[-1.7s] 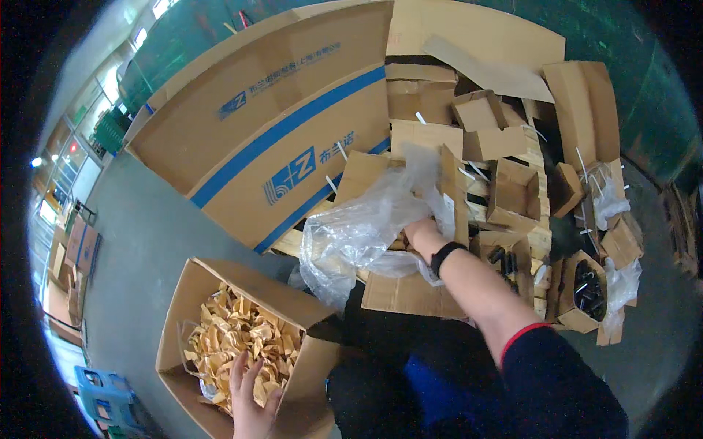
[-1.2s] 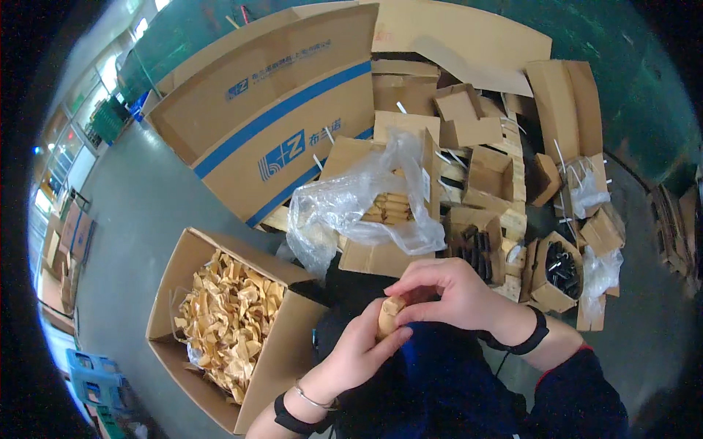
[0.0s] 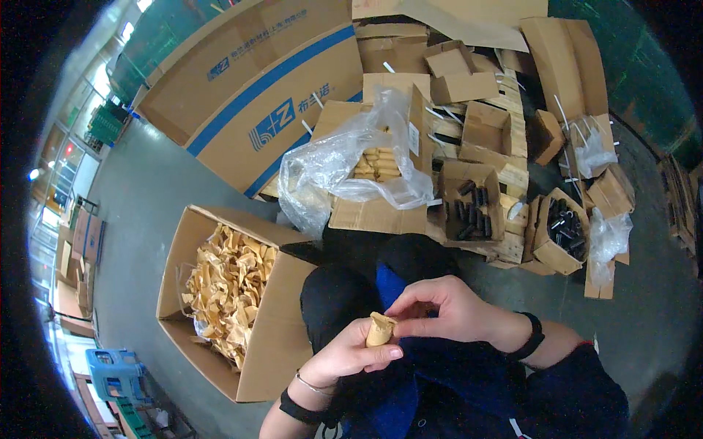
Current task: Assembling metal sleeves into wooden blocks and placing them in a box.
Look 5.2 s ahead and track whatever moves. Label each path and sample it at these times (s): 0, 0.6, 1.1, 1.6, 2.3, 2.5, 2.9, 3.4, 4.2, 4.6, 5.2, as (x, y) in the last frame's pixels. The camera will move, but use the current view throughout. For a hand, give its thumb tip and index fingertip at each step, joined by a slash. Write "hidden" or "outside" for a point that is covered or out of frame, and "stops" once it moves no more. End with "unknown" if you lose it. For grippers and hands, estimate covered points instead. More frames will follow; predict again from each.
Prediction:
black metal sleeve: (379, 331) (397, 319) (389, 313) (398, 289) (390, 303) (384, 291) (377, 295) (368, 299) (407, 319) (399, 311) (407, 310)
brown paper wrapper: (379, 330) (397, 319) (389, 313) (392, 290) (384, 313) (379, 290) (376, 310) (373, 309) (392, 324) (392, 292) (401, 293)
left hand: (402, 350)/(390, 350) (387, 317)/(383, 309) (376, 310)/(379, 306) (360, 304)/(357, 308) (360, 276)/(399, 293) (358, 278)/(389, 302) (353, 279)/(384, 309) (350, 272)/(383, 304) (384, 299)/(406, 317) (384, 285)/(400, 307) (390, 282)/(398, 295)
right hand: (402, 329)/(397, 317) (401, 314)/(399, 304) (396, 314)/(398, 303) (423, 273)/(417, 278) (406, 270)/(394, 275) (392, 268)/(391, 265) (391, 284)/(396, 293) (434, 263)/(412, 267) (394, 290)/(397, 294) (413, 333)/(413, 315) (418, 332)/(425, 323)

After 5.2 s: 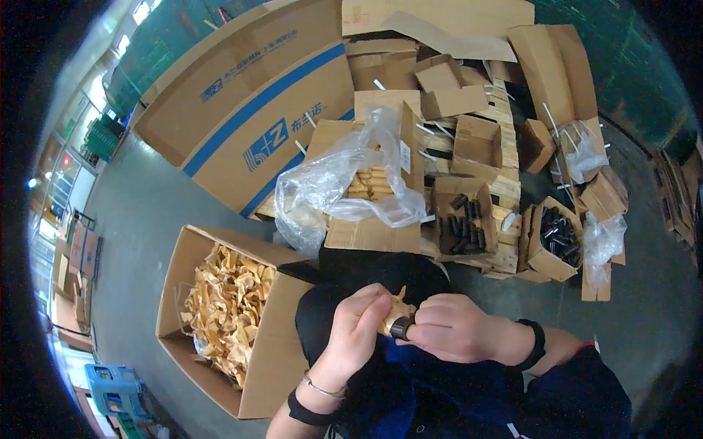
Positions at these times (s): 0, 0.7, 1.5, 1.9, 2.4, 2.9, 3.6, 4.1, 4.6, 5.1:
black metal sleeve: (402, 327) (533, 263) hidden hidden hidden hidden hidden hidden hidden hidden
brown paper wrapper: (395, 311) (266, 309) hidden hidden hidden hidden hidden hidden hidden hidden
clear plastic bag: (338, 179) (338, 179) (338, 179) (338, 179) (338, 177) (348, 191) (359, 180) (359, 176) (355, 180) (355, 180)
black metal sleeve: hidden hidden hidden hidden hidden hidden hidden hidden (393, 179) (389, 328)
brown paper wrapper: hidden hidden hidden hidden hidden hidden hidden hidden (393, 179) (389, 328)
left hand: (385, 300)/(393, 313) (264, 299)/(274, 301) (215, 327)/(213, 323) (179, 334)/(174, 327) (330, 205)/(334, 198) (369, 184)/(374, 192) (337, 185)/(326, 142) (391, 189)/(397, 175) (395, 194)/(393, 192) (378, 303)/(405, 330)
right hand: (413, 347)/(419, 338) (499, 282)/(529, 278) (455, 175)/(447, 175) (217, 253)/(219, 255) (421, 241)/(414, 231) (443, 270)/(437, 248) (438, 205)/(436, 169) (440, 203)/(441, 178) (485, 227)/(487, 209) (417, 327)/(408, 302)

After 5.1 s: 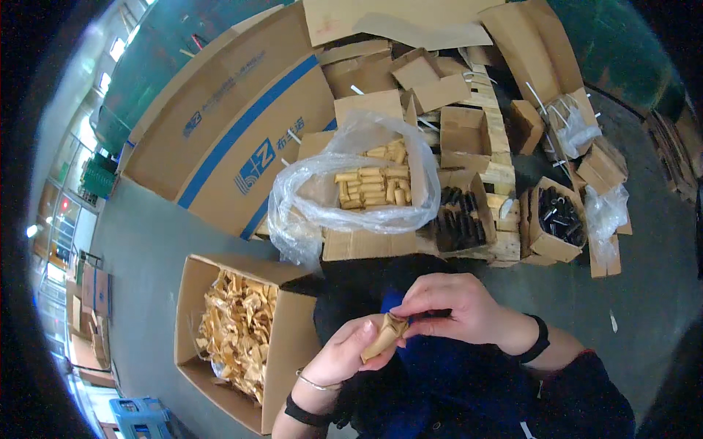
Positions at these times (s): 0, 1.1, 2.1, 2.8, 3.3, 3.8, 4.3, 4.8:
black metal sleeve: (383, 338) (402, 375) (387, 336) (391, 332) (383, 308) (377, 299) (363, 312) (424, 311)
brown paper wrapper: (383, 338) (402, 375) (387, 336) (391, 332) (396, 300) (389, 317) (390, 341) (405, 336)
left hand: (369, 316)/(403, 337) (388, 350)/(416, 376) (380, 341)/(381, 340) (396, 346)/(392, 350) (347, 323)/(343, 319) (352, 294)/(389, 294) (349, 291)/(366, 303) (374, 318)/(386, 334)
right hand: (411, 335)/(398, 312) (425, 361)/(426, 352) (398, 345)/(397, 323) (404, 324)/(408, 325) (431, 267)/(421, 274) (409, 303)/(400, 303) (416, 361)/(413, 332) (433, 321)/(445, 306)

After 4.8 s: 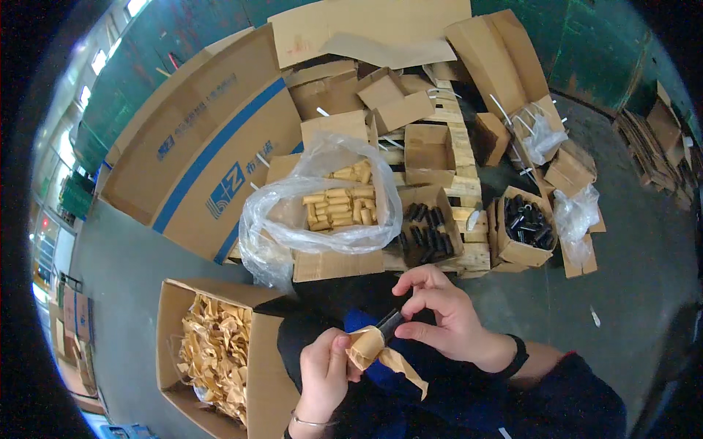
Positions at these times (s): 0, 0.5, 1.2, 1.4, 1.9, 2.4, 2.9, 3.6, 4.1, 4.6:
black metal sleeve: (389, 325) (435, 232) hidden hidden hidden hidden hidden hidden hidden hidden
brown paper wrapper: (373, 350) (176, 364) hidden hidden hidden hidden hidden hidden hidden hidden
black metal sleeve: hidden hidden hidden hidden (359, 213) (360, 333) (380, 366) (381, 352) (367, 325) (395, 346)
brown paper wrapper: hidden hidden hidden hidden (359, 213) (360, 333) (380, 366) (382, 354) (378, 336) (376, 367)
left hand: (341, 334)/(355, 349) (173, 374)/(169, 367) (232, 366)/(214, 358) (229, 363)/(214, 353) (291, 339)/(281, 322) (346, 342)/(338, 331) (359, 358)/(357, 354) (366, 364)/(368, 359) (331, 344)/(338, 342) (390, 363)/(374, 361)
right hand: (397, 334)/(407, 319) (440, 229)/(450, 227) (359, 210)/(359, 209) (366, 215)/(366, 214) (361, 218)/(361, 214) (367, 347)/(362, 306) (371, 354)/(369, 345) (385, 324)/(384, 332) (403, 299)/(391, 305) (398, 360)/(400, 342)

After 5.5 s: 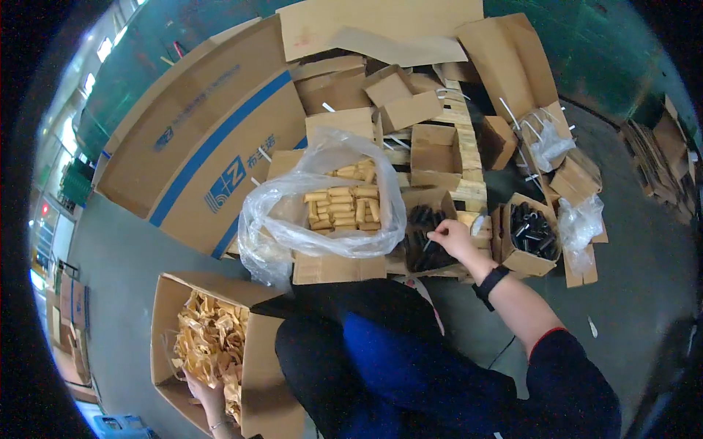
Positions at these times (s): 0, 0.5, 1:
left hand: (212, 379)/(182, 362) (268, 335)/(250, 311) (284, 337)/(278, 320)
right hand: (429, 235)/(439, 234) (362, 211)/(362, 208) (353, 230)/(347, 204)

